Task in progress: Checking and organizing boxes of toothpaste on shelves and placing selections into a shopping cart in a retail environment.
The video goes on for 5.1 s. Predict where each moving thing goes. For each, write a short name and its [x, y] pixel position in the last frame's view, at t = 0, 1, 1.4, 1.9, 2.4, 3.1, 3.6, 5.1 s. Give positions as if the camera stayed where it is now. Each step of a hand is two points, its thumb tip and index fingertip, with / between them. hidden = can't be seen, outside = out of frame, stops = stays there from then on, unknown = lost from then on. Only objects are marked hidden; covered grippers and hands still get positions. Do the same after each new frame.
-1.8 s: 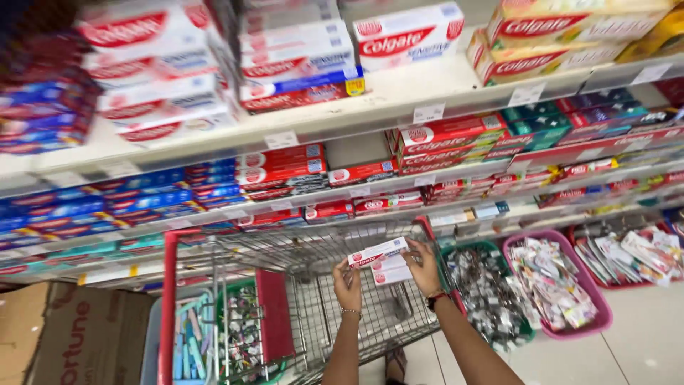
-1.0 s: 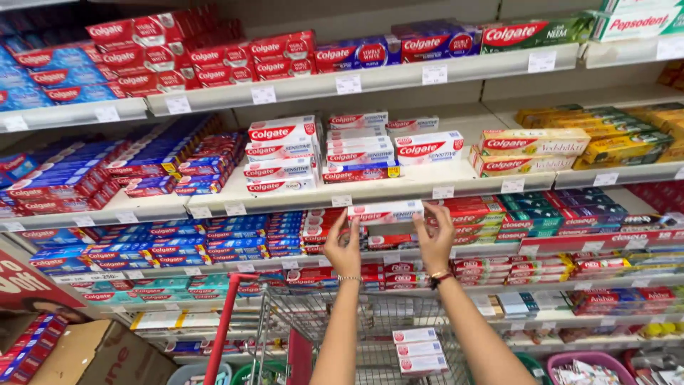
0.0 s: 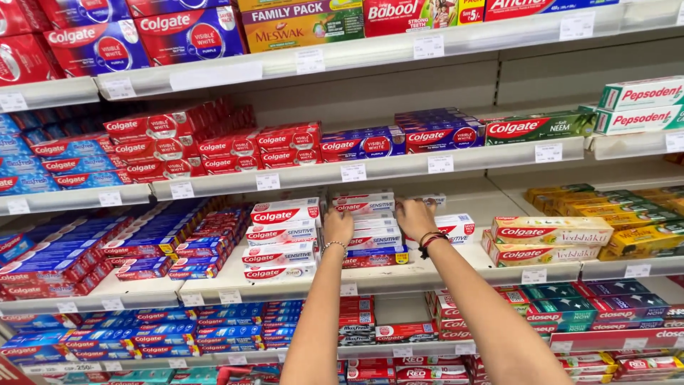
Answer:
white Colgate Sensitive toothpaste box: [363, 204] [379, 201] stops
white Colgate Sensitive toothpaste box: outside outside outside outside outside outside outside [460, 245]
left hand: [346, 210]/[332, 205] [402, 297]/[390, 268] [413, 384]/[403, 354] outside outside outside outside [436, 260]/[424, 240]
right hand: [400, 208]/[395, 200] [416, 290]/[422, 257] [432, 380]/[435, 348] outside outside outside outside [496, 264]/[508, 245]

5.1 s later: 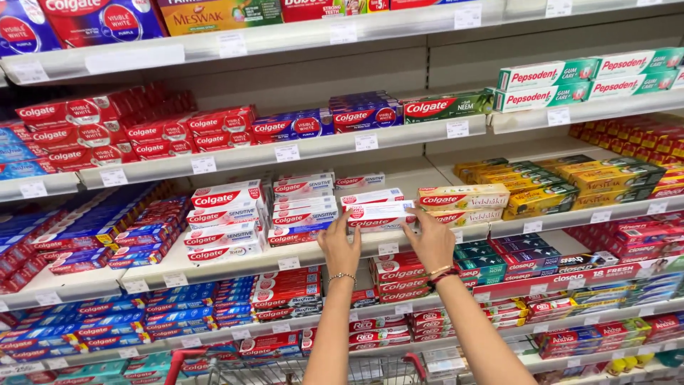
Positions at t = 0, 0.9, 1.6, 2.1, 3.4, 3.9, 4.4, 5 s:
white Colgate Sensitive toothpaste box: [381, 214] [372, 202] stops
white Colgate Sensitive toothpaste box: outside outside outside outside [381, 313] [391, 243] [374, 214] [370, 203]
left hand: [359, 226]/[349, 211] [370, 249]/[362, 225] [370, 368]/[359, 346] outside [360, 318]/[347, 311] [369, 250]/[353, 239] [353, 223]/[339, 207] [343, 212]/[339, 206]
right hand: [402, 225]/[412, 209] [398, 252]/[398, 234] [386, 366]/[391, 345] outside [401, 311]/[409, 285] [420, 253]/[434, 230] [399, 219]/[402, 200] [393, 208]/[395, 194]

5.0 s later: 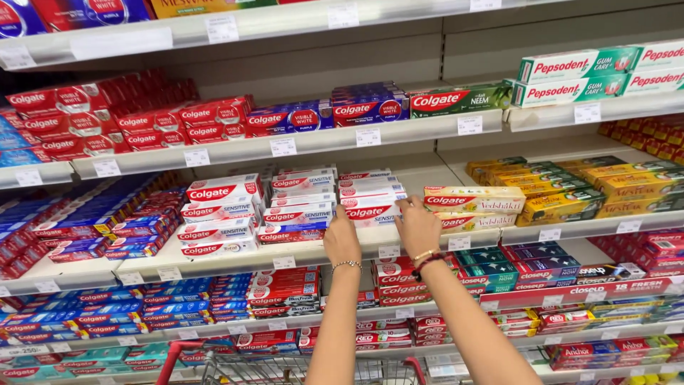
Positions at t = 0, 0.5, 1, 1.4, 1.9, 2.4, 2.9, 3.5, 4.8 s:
white Colgate Sensitive toothpaste box: outside outside outside outside outside outside [365, 342] [385, 260] [382, 214]
left hand: [344, 220]/[341, 213] [365, 255]/[359, 231] [362, 357]/[349, 338] outside outside/[358, 378] outside/[342, 370] [333, 345]/[324, 334] [348, 278]/[338, 261] [352, 227]/[345, 212]
right hand: [395, 218]/[398, 204] [389, 251]/[388, 236] [382, 358]/[388, 339] outside/[410, 381] outside/[407, 368] outside/[396, 365] [378, 340]/[389, 318] [409, 280]/[426, 254] [409, 222]/[419, 203]

